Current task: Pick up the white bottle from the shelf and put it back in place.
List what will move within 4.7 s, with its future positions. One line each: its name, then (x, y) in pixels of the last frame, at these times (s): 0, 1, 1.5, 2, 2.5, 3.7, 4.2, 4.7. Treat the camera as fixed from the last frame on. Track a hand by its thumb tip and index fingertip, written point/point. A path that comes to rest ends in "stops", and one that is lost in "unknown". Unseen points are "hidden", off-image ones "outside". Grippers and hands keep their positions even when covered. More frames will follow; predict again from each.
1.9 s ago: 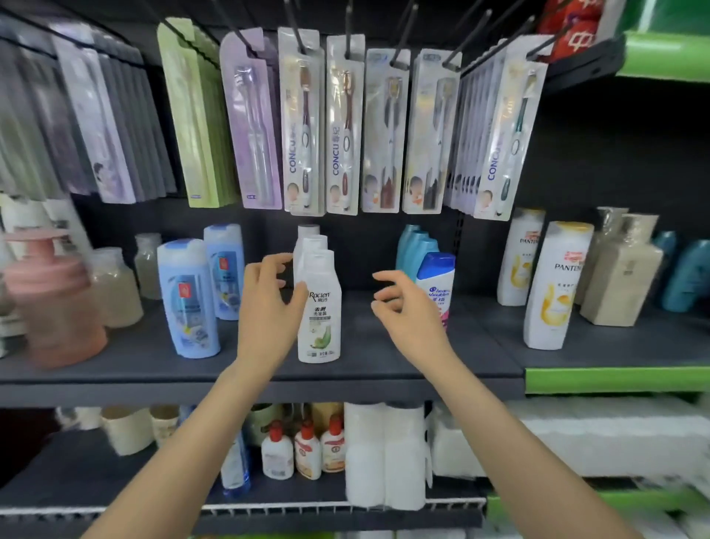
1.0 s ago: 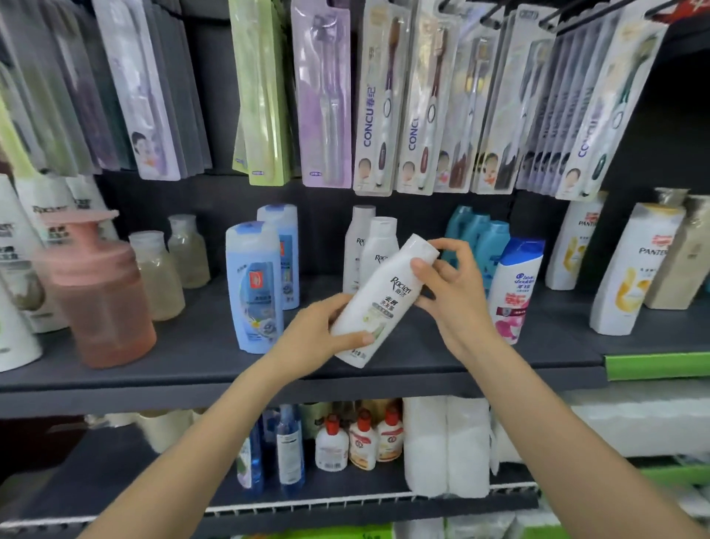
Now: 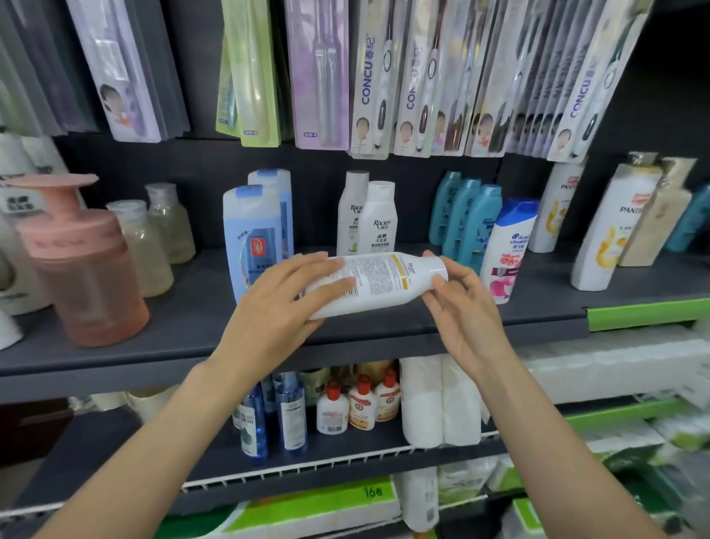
small white Racien shampoo bottle: (372, 282) (389, 269) (395, 266) (397, 255) (393, 255) stops
small white Racien shampoo bottle: (377, 221) (377, 221) (377, 221) (377, 221) (377, 221) (459, 260) (388, 339) (328, 344)
left hand: (324, 308)/(346, 273) (338, 260)/(342, 262) (360, 290)/(355, 255) (392, 289)/(381, 259) (398, 224)/(395, 180) (393, 231)/(374, 178) (378, 375)/(375, 311) (265, 393)/(279, 335)
right hand: (433, 277)/(435, 261) (449, 253)/(440, 254) (448, 239)/(448, 217) (407, 208)/(406, 191) (417, 182)/(408, 174) (461, 201)/(461, 192) (438, 271)/(438, 266) (410, 310)/(413, 308)

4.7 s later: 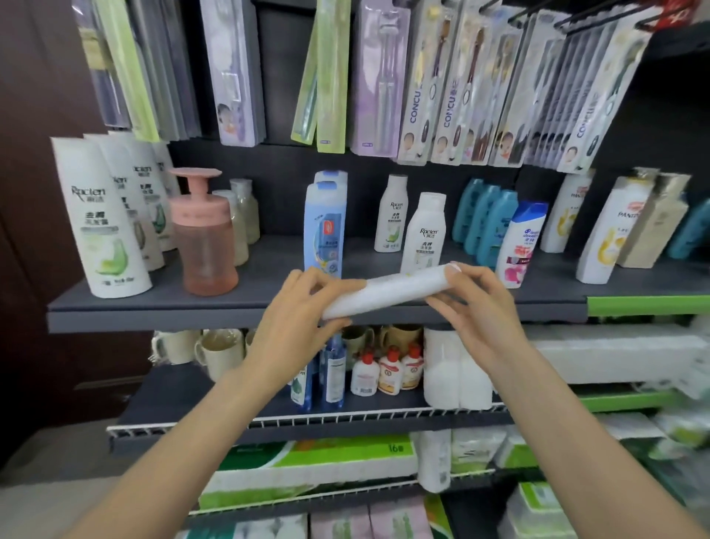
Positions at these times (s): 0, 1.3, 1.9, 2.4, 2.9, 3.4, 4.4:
small white Racien shampoo bottle: (388, 291) (446, 264) (455, 237) (418, 221) (419, 218) (414, 204) (414, 204)
small white Racien shampoo bottle: (390, 213) (390, 213) (390, 213) (390, 213) (390, 213) (391, 207) (392, 199)
left hand: (343, 322)/(358, 280) (422, 280)/(424, 247) (432, 213)/(432, 188) (432, 214)/(431, 192) (393, 190)/(394, 176) (395, 193)/(397, 176) (396, 189)/(390, 168)
right hand: (448, 269)/(449, 269) (481, 227)/(484, 207) (464, 206)/(468, 187) (426, 195)/(423, 179) (428, 187)/(426, 179) (425, 190)/(423, 182) (460, 186)/(455, 174)

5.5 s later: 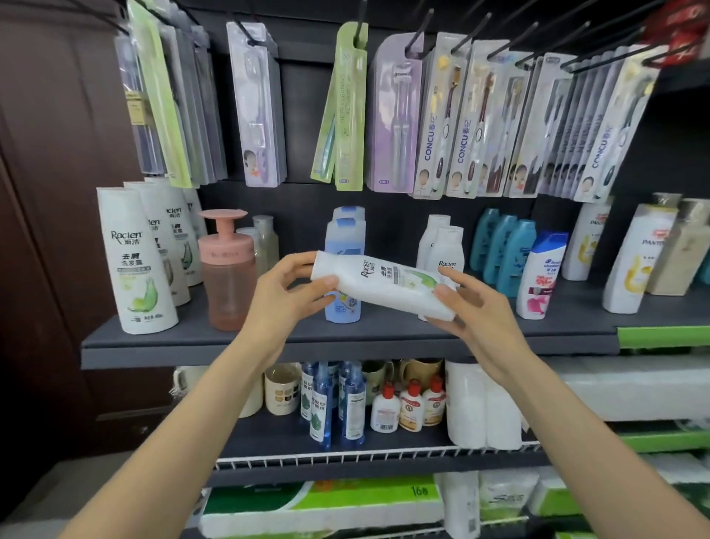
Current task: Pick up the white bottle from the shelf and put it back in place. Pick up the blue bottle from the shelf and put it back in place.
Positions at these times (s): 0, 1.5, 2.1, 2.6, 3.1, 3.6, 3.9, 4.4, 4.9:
small white Racien shampoo bottle: (385, 286) (410, 256) (402, 249) (404, 242) (423, 225) (421, 233) stops
light blue shampoo bottle: (344, 270) (344, 270) (344, 270) (344, 270) (344, 270) (344, 270) (344, 270) (342, 272) (312, 280)
left hand: (333, 277)/(327, 255) (396, 244)/(362, 217) (402, 239)/(394, 219) (404, 234)/(399, 216) (430, 232)/(425, 218) (409, 224)/(409, 220) (412, 212)/(411, 203) (342, 247)/(344, 215) (305, 245)/(282, 233)
right hand: (436, 289)/(436, 268) (437, 299)/(448, 268) (452, 229)/(450, 213) (445, 231)/(444, 218) (444, 232)/(444, 219) (455, 224)/(449, 206) (451, 203)/(442, 197) (351, 265)/(351, 243) (310, 286)/(315, 261)

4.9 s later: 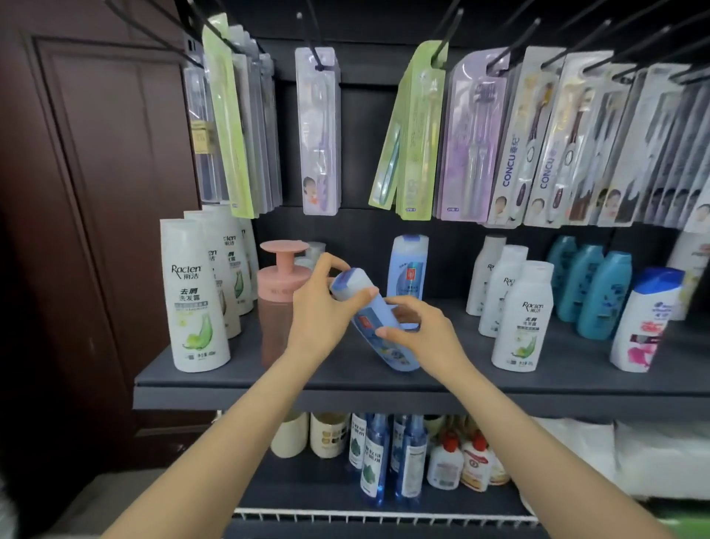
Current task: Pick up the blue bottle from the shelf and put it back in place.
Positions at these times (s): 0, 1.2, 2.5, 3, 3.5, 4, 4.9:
light blue shampoo bottle: (377, 320) (383, 323) (396, 302) (418, 304) stops
light blue shampoo bottle: (407, 276) (407, 276) (407, 276) (407, 276) (407, 276) (394, 277) (335, 270)
left hand: (376, 285)/(350, 271) (325, 306)/(324, 314) (376, 260)/(367, 252) (435, 262)/(407, 238) (393, 247)/(397, 240) (397, 259)/(390, 240) (312, 253)/(280, 231)
right hand: (376, 328)/(381, 299) (443, 326)/(446, 292) (420, 349)/(424, 318) (426, 303)/(427, 285) (436, 256)/(435, 238) (431, 255)/(427, 250) (390, 292)/(388, 268)

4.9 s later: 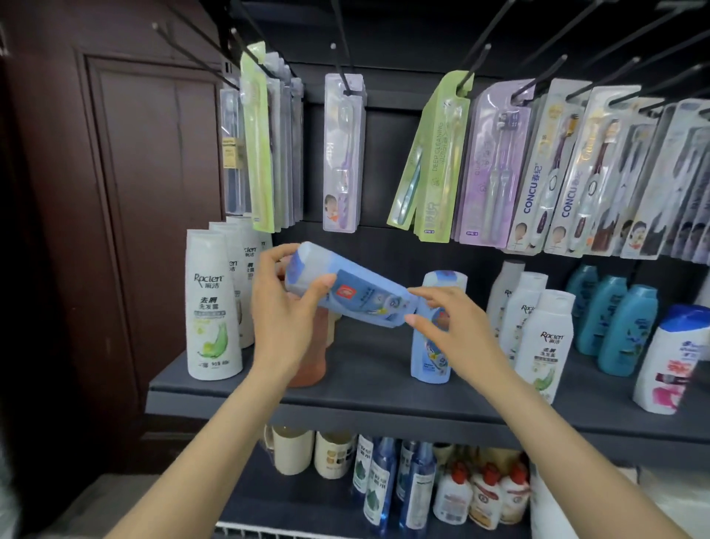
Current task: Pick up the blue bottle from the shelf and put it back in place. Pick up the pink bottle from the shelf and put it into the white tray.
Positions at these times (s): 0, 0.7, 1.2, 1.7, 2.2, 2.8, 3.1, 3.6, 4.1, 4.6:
light blue shampoo bottle: (353, 288) (352, 332) (370, 332) (383, 315) (388, 309) (408, 298) (414, 296) (415, 290) stops
pink pump bottle: (311, 339) (311, 339) (311, 339) (311, 339) (311, 339) (311, 339) (311, 339) (311, 339) (311, 339) (297, 325)
left hand: (331, 270)/(302, 247) (307, 330)/(287, 306) (313, 324)/(302, 288) (341, 291)/(327, 250) (387, 283)/(386, 250) (409, 272)/(411, 251) (417, 270)/(420, 250) (403, 271)/(404, 253) (304, 309)/(272, 281) (306, 301)/(287, 282)
right hand: (406, 313)/(405, 289) (417, 352)/(416, 324) (433, 345)/(429, 327) (443, 340)/(434, 335) (457, 286)/(456, 262) (447, 283)/(442, 270) (448, 283)/(443, 269) (449, 285)/(444, 263) (337, 318)/(342, 291) (293, 337)/(314, 304)

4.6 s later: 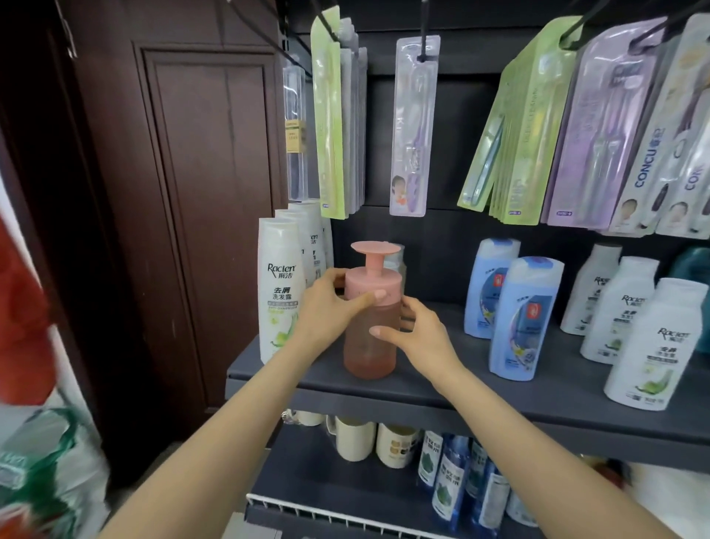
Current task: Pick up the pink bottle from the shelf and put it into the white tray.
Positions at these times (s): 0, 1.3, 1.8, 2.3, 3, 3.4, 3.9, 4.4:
pink pump bottle: (372, 317) outside hidden hidden hidden hidden hidden hidden
left hand: (382, 292)/(358, 271) outside unknown
right hand: (368, 329)/(386, 294) outside unknown

